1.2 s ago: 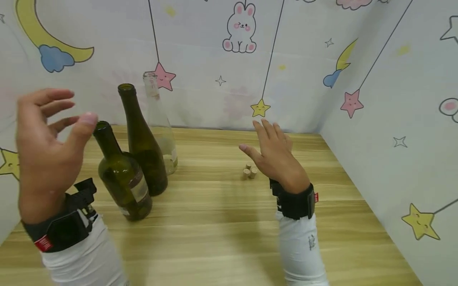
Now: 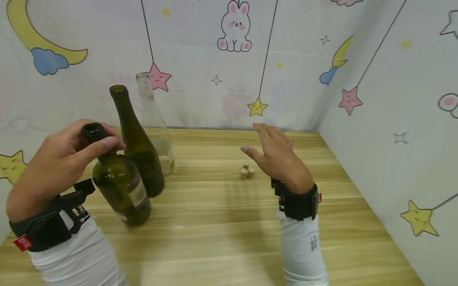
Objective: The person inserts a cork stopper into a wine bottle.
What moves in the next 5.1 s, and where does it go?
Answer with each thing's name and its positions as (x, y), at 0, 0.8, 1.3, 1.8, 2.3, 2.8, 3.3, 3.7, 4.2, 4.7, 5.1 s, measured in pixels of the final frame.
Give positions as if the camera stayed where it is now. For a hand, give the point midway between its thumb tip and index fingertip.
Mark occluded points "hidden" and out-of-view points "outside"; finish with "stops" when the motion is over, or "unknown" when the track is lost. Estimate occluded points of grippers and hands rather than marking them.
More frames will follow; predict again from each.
green wine bottle with label: (119, 180) (197, 187) (221, 194) stops
cork stopper: (251, 172) (251, 172) (251, 172) (251, 172) (251, 172) (251, 172) (251, 172) (250, 168) (246, 140) (239, 136) (227, 145)
left hand: (115, 139) (206, 154) (234, 165) (235, 164) (196, 130) (186, 125) (185, 126) (187, 126) (190, 129) (198, 133) (199, 135)
right hand: (244, 136) (244, 136) (246, 135) (244, 137) (247, 142) (248, 163) (248, 170) (250, 165) (243, 136) (243, 132) (229, 141)

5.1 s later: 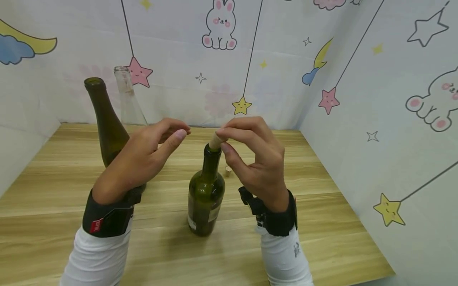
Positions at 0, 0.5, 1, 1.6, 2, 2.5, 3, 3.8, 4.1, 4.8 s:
green wine bottle with label: (206, 192) (206, 192) (206, 192) (205, 195) (207, 198) (207, 198) (208, 198) (209, 197) (214, 193) (304, 142)
cork stopper: (217, 141) (214, 143) (216, 143) (213, 140) (216, 144) (215, 144) (217, 144) (216, 142) (225, 136) (345, 84)
left hand: (185, 133) (189, 135) (205, 153) (219, 179) (219, 180) (220, 181) (218, 179) (173, 142) (177, 143) (180, 141)
right hand: (217, 138) (214, 139) (214, 139) (206, 128) (208, 141) (207, 144) (208, 138) (202, 177) (209, 172) (304, 112)

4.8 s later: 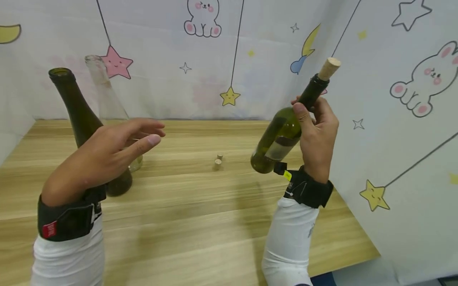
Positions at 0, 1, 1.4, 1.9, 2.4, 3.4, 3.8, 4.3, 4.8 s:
green wine bottle with label: (286, 129) (314, 143) (315, 147) (319, 145) stops
tall tapered green bottle: (88, 129) (88, 129) (88, 129) (88, 129) (88, 147) (138, 165) (173, 179) (184, 186) (187, 186)
cork stopper: (329, 68) (350, 100) stops
left hand: (159, 133) (145, 125) (103, 110) (52, 93) (93, 112) (144, 135) (182, 156) (196, 167) (200, 169)
right hand: (290, 100) (323, 116) (325, 119) (366, 114) (334, 102) (299, 99) (279, 100) (275, 101) (263, 103)

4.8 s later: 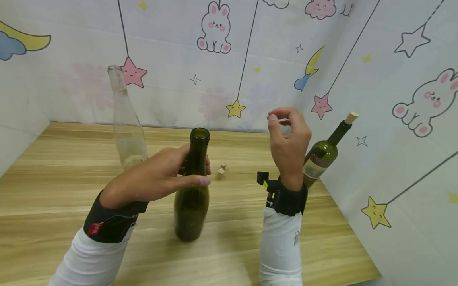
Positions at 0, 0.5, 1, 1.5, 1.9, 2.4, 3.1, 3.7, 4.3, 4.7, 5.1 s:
cork stopper: (220, 172) (220, 172) (222, 173) (219, 157) (216, 130) (194, 102) (190, 110) (192, 114) (193, 121) (201, 122) (206, 123)
left hand: (206, 174) (179, 140) (168, 132) (167, 132) (164, 132) (163, 123) (187, 150) (197, 163) (196, 170) (195, 174) (167, 145)
right hand: (268, 115) (227, 145) (218, 171) (213, 155) (212, 124) (200, 101) (193, 107) (191, 108) (180, 122) (187, 137) (191, 166)

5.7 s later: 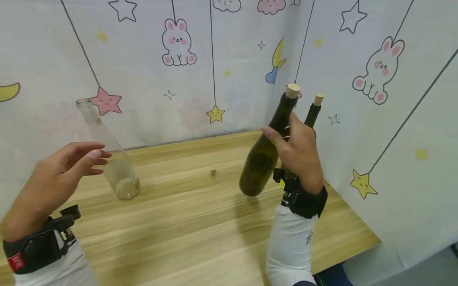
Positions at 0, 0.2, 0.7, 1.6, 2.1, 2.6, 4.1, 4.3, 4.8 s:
tall tapered green bottle: (264, 151) (292, 154) (314, 162) (309, 161) stops
clear glass bottle: (114, 156) (114, 156) (114, 156) (114, 156) (104, 151) (110, 148) (171, 199) stops
cork stopper: (293, 91) (318, 96) (346, 108) (340, 106) stops
cork stopper: (213, 172) (213, 172) (213, 172) (213, 172) (213, 172) (213, 172) (213, 172) (212, 171) (206, 141)
left hand: (104, 150) (88, 147) (74, 136) (103, 139) (102, 137) (112, 138) (171, 196) (172, 195) (147, 177)
right hand: (265, 126) (292, 127) (320, 134) (269, 109) (213, 123) (211, 126) (202, 163) (202, 165) (191, 142)

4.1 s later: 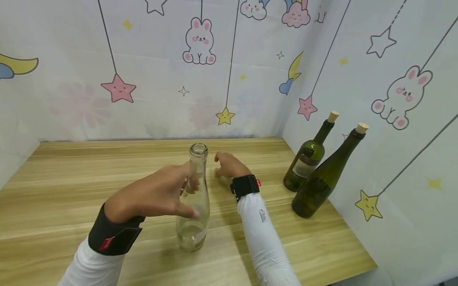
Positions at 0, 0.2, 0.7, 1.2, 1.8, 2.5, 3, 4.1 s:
clear glass bottle: (194, 203) (195, 204) (193, 203) (193, 203) (193, 203) (191, 204) (192, 205) (317, 189)
cork stopper: (217, 173) (217, 173) (218, 144) (212, 138) (200, 141) (199, 144) (202, 145) (364, 144)
left hand: (195, 201) (197, 200) (173, 179) (172, 172) (187, 178) (201, 190) (206, 185) (189, 160)
right hand: (212, 166) (212, 167) (208, 145) (217, 140) (198, 142) (189, 155) (193, 155) (350, 142)

